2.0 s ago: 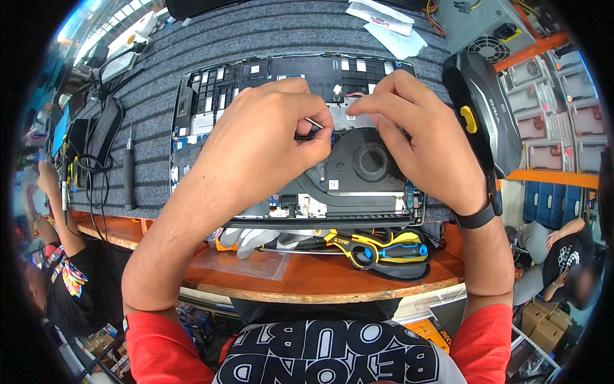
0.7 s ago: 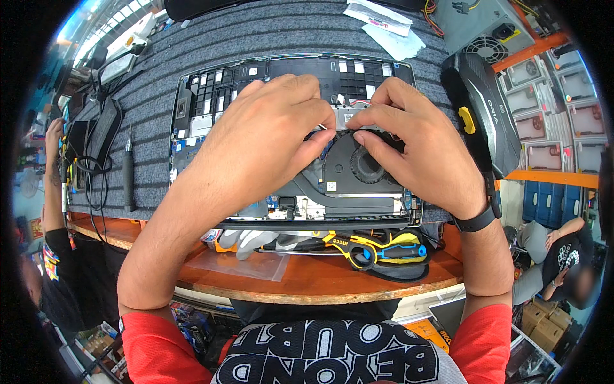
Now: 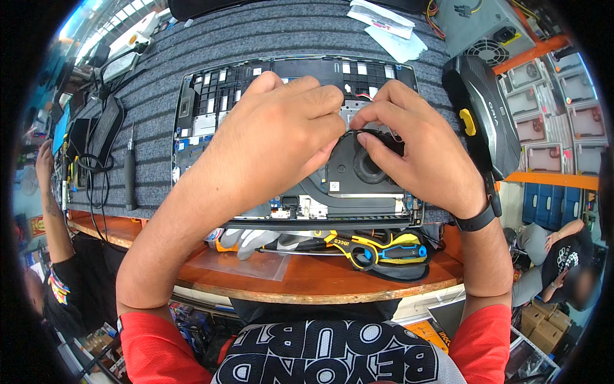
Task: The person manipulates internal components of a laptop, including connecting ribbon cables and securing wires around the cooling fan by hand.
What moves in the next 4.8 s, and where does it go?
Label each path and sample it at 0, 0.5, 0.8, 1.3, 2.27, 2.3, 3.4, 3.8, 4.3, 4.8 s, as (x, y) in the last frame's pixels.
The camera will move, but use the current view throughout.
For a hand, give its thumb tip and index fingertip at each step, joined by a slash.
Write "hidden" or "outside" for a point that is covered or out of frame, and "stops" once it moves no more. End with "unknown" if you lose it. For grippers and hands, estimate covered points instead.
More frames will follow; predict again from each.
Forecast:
thin black and white antenna wires: (348, 132) (343, 134) (347, 134) (343, 133) (345, 134) (344, 134) (341, 135) (342, 135) (335, 143) (341, 138)
left hand: (325, 141)/(328, 136) (319, 142)/(318, 135) (321, 149)/(324, 142) (316, 139)/(319, 129) (323, 143)/(322, 133) (323, 143)/(322, 133) (317, 146)/(320, 138) (317, 158)/(320, 146) (303, 162)/(309, 147) (301, 176)/(321, 161)
right hand: (369, 139)/(366, 125) (369, 141)/(367, 127) (369, 141)/(366, 126) (374, 136)/(372, 126) (367, 143)/(361, 129) (367, 143)/(361, 129) (373, 146)/(364, 139) (376, 147)/(365, 140) (376, 136)/(358, 127) (379, 133)/(357, 121)

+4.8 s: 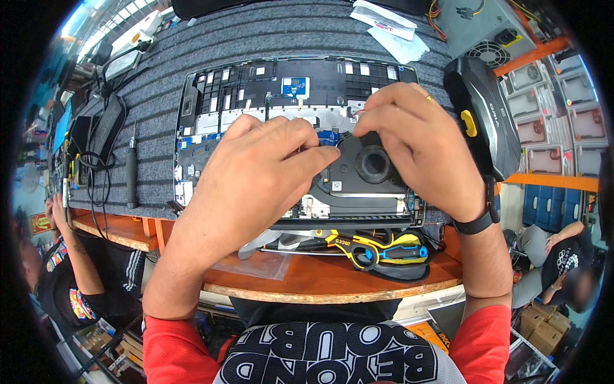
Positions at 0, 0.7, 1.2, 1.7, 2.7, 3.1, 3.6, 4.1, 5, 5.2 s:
thin black and white antenna wires: (342, 138) (332, 152) (333, 146) (337, 141) (338, 153) (340, 152) (338, 156) (324, 158) (334, 171) (333, 171)
left hand: (303, 176)/(323, 161) (194, 131)/(202, 108) (220, 166)/(226, 144) (279, 164)/(297, 146) (305, 140)/(315, 143) (309, 136)/(316, 141) (280, 144)/(294, 141) (266, 140)/(280, 138) (264, 157)/(279, 151) (260, 158)/(277, 153)
right hand: (381, 133)/(359, 122) (365, 162)/(355, 149) (347, 156)/(343, 146) (348, 153)/(349, 143) (357, 162)/(349, 151) (358, 161)/(350, 148) (356, 162)/(347, 151) (338, 168)/(334, 154) (354, 187)/(344, 163) (358, 187)/(345, 163)

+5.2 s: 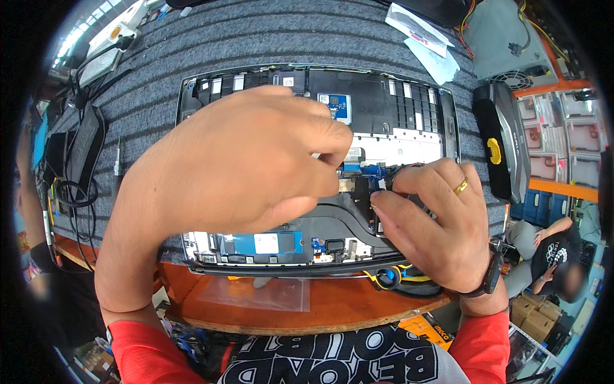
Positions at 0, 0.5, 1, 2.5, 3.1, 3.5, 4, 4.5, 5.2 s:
thin black and white antenna wires: (372, 205) (364, 226) (364, 226) (362, 234) (365, 230) (365, 230) (364, 231) (365, 230) hidden
left hand: (294, 197)/(311, 188) (269, 230)/(325, 207) (266, 225)/(317, 202) (263, 236)/(302, 207) (275, 230)/(313, 205) (276, 231)/(312, 205) (276, 229)/(312, 205) (267, 234)/(305, 203) (271, 229)/(309, 205)
right hand: (396, 222)/(388, 199) (388, 232)/(382, 206) (384, 234)/(376, 204) (384, 235)/(374, 210) (386, 229)/(377, 206) (386, 230)/(376, 206) (384, 231)/(376, 205) (385, 231)/(376, 207) (383, 235)/(356, 201)

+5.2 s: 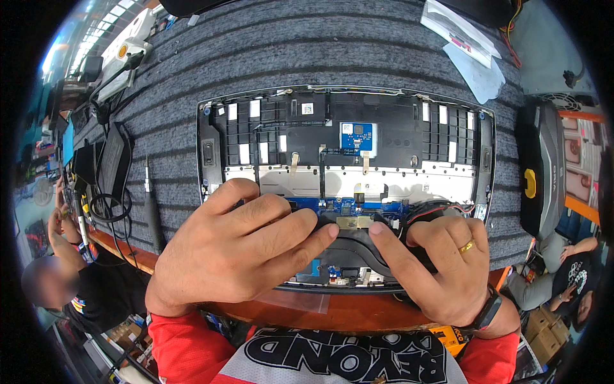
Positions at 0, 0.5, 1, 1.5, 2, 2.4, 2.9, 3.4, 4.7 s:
open laptop with exposed internals: (345, 188) (345, 188) (345, 188) (345, 188) (344, 178) (334, 209) (309, 210) (312, 336) (362, 375)
left hand: (294, 250)/(330, 232) (292, 252)/(320, 229) (288, 255)/(325, 234) (310, 344)/(324, 335) (341, 284)/(374, 262) (282, 289)/(334, 259) (224, 239)/(259, 208) (210, 330)/(245, 307) (261, 378)/(305, 355)
right hand: (401, 261)/(377, 232) (404, 264)/(377, 232) (416, 268)/(390, 245) (438, 106)/(433, 74) (392, 80)/(404, 72) (401, 130)/(418, 122) (409, 167)/(402, 175) (456, 344)/(462, 306) outside

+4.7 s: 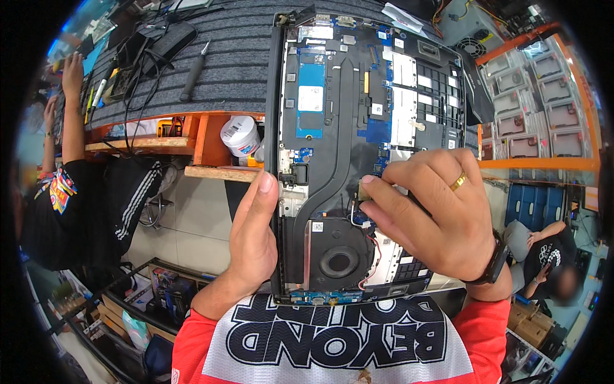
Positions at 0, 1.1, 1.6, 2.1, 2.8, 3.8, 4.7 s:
open laptop with exposed internals: (365, 156) hidden (371, 163) (373, 163) (371, 164) (370, 165) (368, 168)
right hand: (381, 209)/(371, 186) (398, 188)/(388, 175) (402, 187)/(389, 171) (412, 209)/(388, 190) (387, 205)/(384, 191) (389, 194)/(390, 182) (388, 184)/(376, 170)

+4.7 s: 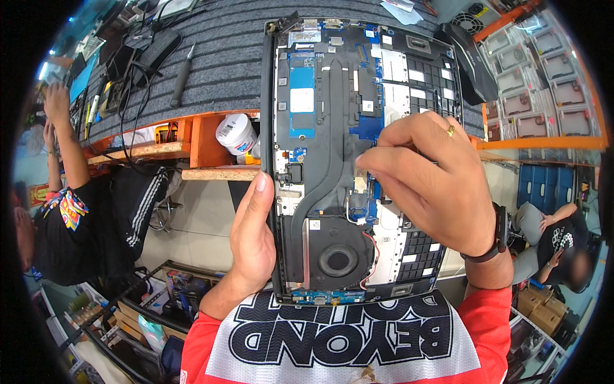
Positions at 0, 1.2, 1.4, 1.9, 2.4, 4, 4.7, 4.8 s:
open laptop with exposed internals: (362, 156) (353, 147) (353, 147) (354, 149) (355, 154) (343, 147) (356, 158) (356, 159)
thin black and white antenna wires: (349, 216) (349, 216) (349, 216) (349, 216) (349, 216) (365, 201) (363, 212) (363, 212)
left hand: (259, 169)/(309, 154) (252, 179)/(287, 156) (254, 179)/(291, 154) (254, 179)/(293, 160) (257, 178)/(295, 161) (258, 190)/(292, 158) (263, 190)/(303, 166) (263, 191)/(303, 166)
right hand: (385, 172)/(368, 159) (388, 231)/(370, 200) (388, 228)/(368, 198) (387, 223)/(366, 189) (390, 207)/(378, 175) (359, 212)/(365, 193) (377, 204)/(371, 184) (375, 197)/(371, 178)

